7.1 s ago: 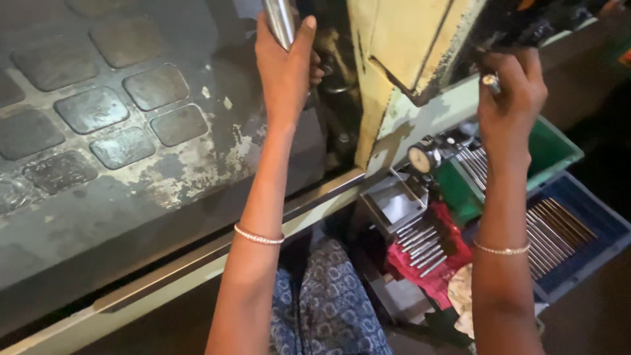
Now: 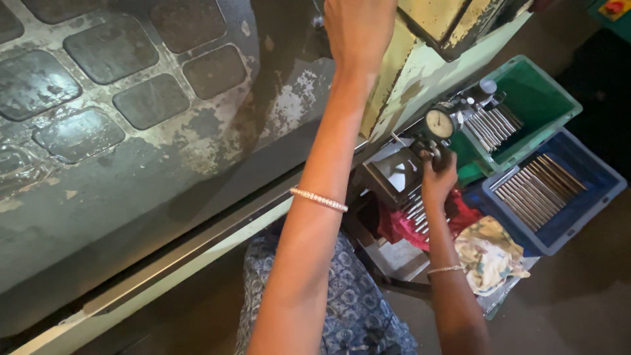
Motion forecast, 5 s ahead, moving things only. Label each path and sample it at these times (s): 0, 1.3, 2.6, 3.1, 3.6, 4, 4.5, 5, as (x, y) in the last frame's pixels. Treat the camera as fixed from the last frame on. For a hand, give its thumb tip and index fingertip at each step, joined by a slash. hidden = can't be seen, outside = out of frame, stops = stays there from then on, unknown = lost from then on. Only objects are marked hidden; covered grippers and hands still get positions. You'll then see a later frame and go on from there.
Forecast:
shiny machined steel rod: (435, 152) (418, 206) (400, 223) (400, 239) (409, 239) (451, 230) (382, 258) (388, 233)
flat metal snap gauges: (424, 153) (379, 211) (383, 234) (383, 245) (393, 239) (362, 217) (361, 210) (359, 204)
right hand: (425, 153)/(435, 150) (394, 212)/(394, 206) (409, 237)/(406, 230) (414, 244)/(396, 255) (402, 252)/(395, 240) (413, 238)/(417, 244) (375, 260)/(380, 244) (398, 244)/(390, 239)

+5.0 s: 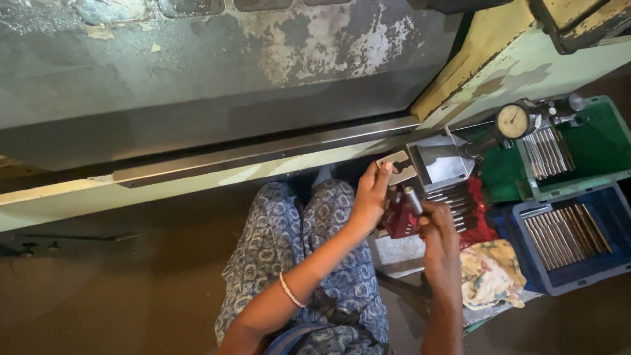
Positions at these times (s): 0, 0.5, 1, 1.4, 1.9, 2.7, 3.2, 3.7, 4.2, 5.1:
shiny machined steel rod: (416, 205) (395, 208) (404, 216) (398, 216) (393, 230) (420, 214) (427, 197) (466, 171) (482, 146) (542, 137)
flat metal snap gauges: (396, 170) (401, 170) (407, 173) (412, 179) (412, 184) (391, 191) (403, 192) (443, 168) (468, 149) hidden
left hand: (388, 164)/(395, 172) (393, 165)/(398, 173) (402, 169)/(405, 177) (408, 172)/(411, 180) (409, 180)/(411, 181) (367, 169)/(379, 180) (385, 178)/(388, 193) (398, 196)/(390, 181) (385, 208)/(382, 194) (381, 207)/(378, 188)
right hand: (422, 218)/(416, 211) (403, 223)/(411, 207) (403, 226)/(412, 210) (399, 228)/(407, 217) (383, 243)/(396, 226) (413, 219)/(407, 219) (415, 202)/(408, 199) (450, 179)/(449, 184) (473, 144)/(483, 142) (532, 131)/(539, 127)

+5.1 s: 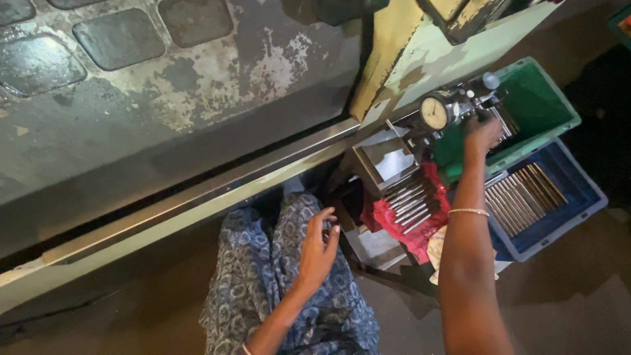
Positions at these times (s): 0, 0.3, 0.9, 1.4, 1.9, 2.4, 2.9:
dull steel rod: hidden hidden hidden hidden (421, 217) (354, 235) (323, 247)
left hand: (337, 229)/(330, 210) (337, 229)/(334, 213) (338, 230)/(336, 216) (336, 229)/(335, 216) (339, 232)/(340, 221) (348, 245)/(350, 225) (308, 274)/(306, 253)
right hand: (473, 115)/(478, 109) (472, 124)/(477, 119) (495, 112)/(498, 111) (412, 195)/(432, 201) (423, 206)/(416, 211) (363, 222)/(361, 236) (346, 241)/(333, 238)

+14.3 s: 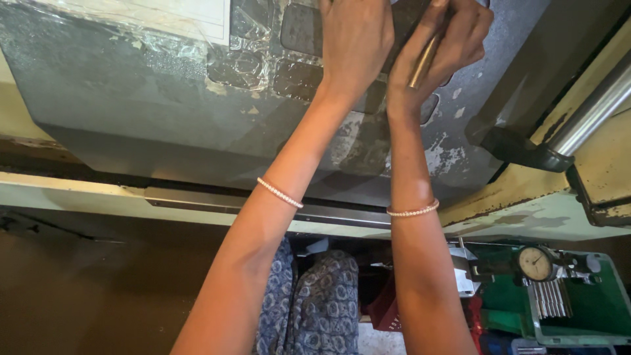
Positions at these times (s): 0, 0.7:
right hand: (440, 0)/outside (439, 14)/outside

